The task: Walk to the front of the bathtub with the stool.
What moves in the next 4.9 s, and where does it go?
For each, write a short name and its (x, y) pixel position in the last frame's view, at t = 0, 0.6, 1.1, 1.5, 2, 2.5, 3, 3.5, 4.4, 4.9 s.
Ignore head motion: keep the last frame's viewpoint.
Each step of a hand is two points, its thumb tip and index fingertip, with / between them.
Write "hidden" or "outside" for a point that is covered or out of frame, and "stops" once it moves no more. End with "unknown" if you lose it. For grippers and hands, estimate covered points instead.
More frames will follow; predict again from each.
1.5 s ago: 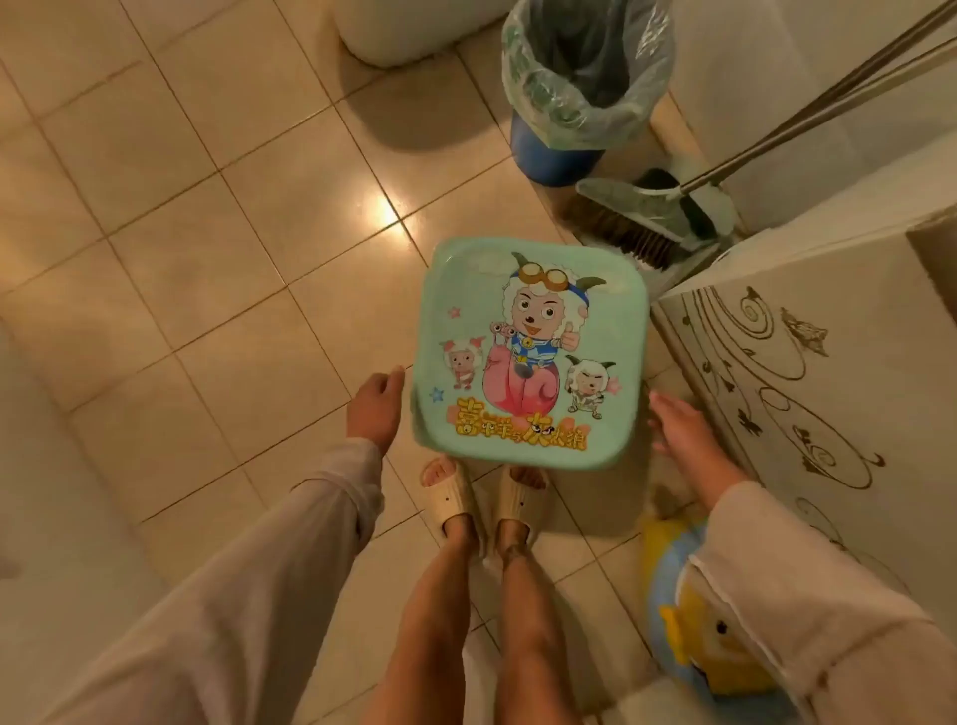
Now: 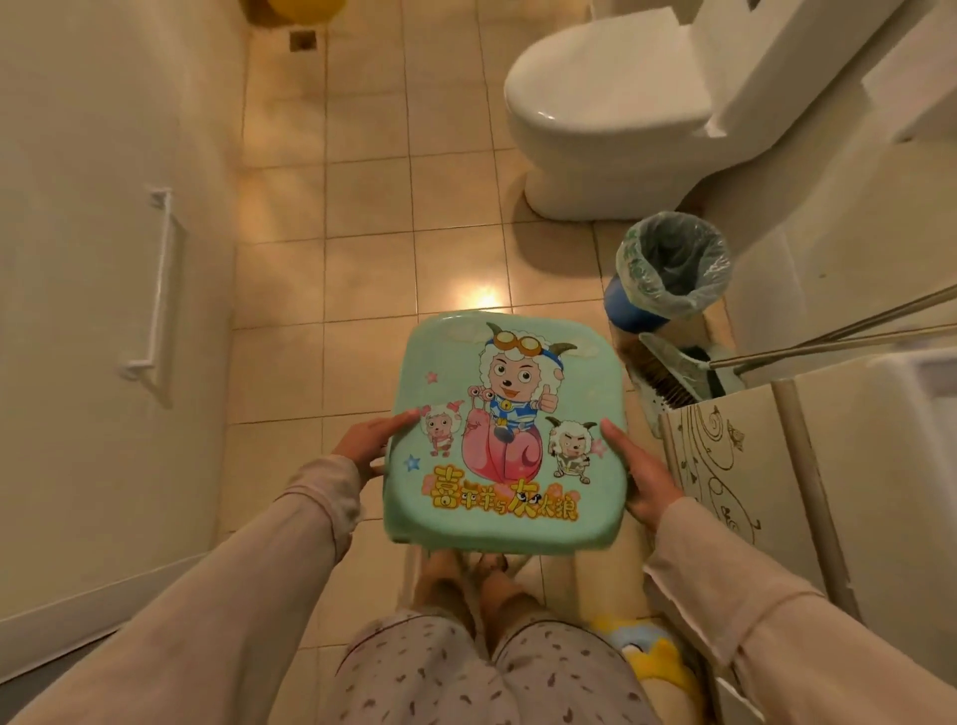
small blue-green cartoon stool: (505, 431) (389, 319) (317, 181) (317, 110) outside outside outside outside outside outside
left hand: (422, 414)/(418, 425) (288, 324)/(301, 341) (217, 173)/(239, 209) (221, 89)/(239, 130) outside/(232, 9) outside outside outside outside outside
right hand: (590, 426)/(576, 433) (461, 284)/(463, 304) (383, 143)/(386, 168) (379, 82)/(389, 116) outside outside outside outside outside outside

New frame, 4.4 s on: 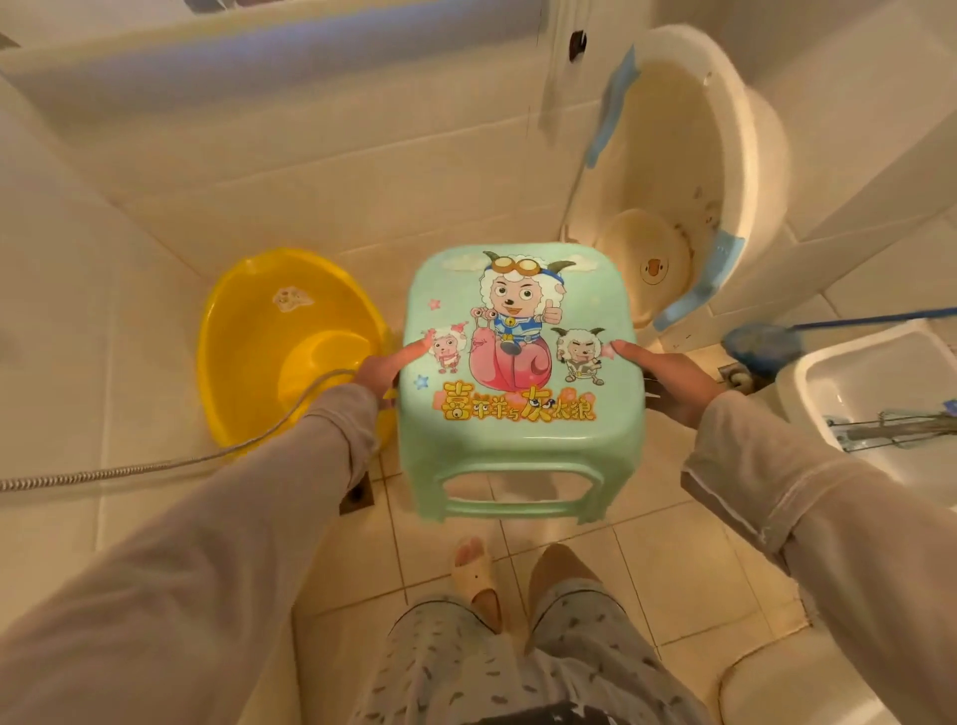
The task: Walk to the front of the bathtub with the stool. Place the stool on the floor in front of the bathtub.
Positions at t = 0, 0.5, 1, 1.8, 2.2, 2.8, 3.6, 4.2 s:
small blue-green cartoon stool: (522, 351) (552, 255) (546, 178) (509, 166) (506, 203) (509, 243) (523, 236) (523, 236)
left hand: (432, 339)/(429, 359) (482, 248)/(465, 274) (482, 180)/(467, 213) (454, 166)/(444, 193) (457, 203)/(455, 221) (472, 256)/(468, 266) (489, 251)/(486, 250) (488, 246)/(474, 254)
right hand: (605, 347)/(605, 363) (628, 237)/(618, 263) (610, 155)/(610, 180) (569, 147)/(567, 168) (556, 195)/(553, 205) (551, 239)/(549, 240) (567, 234)/(564, 240) (583, 239)/(584, 250)

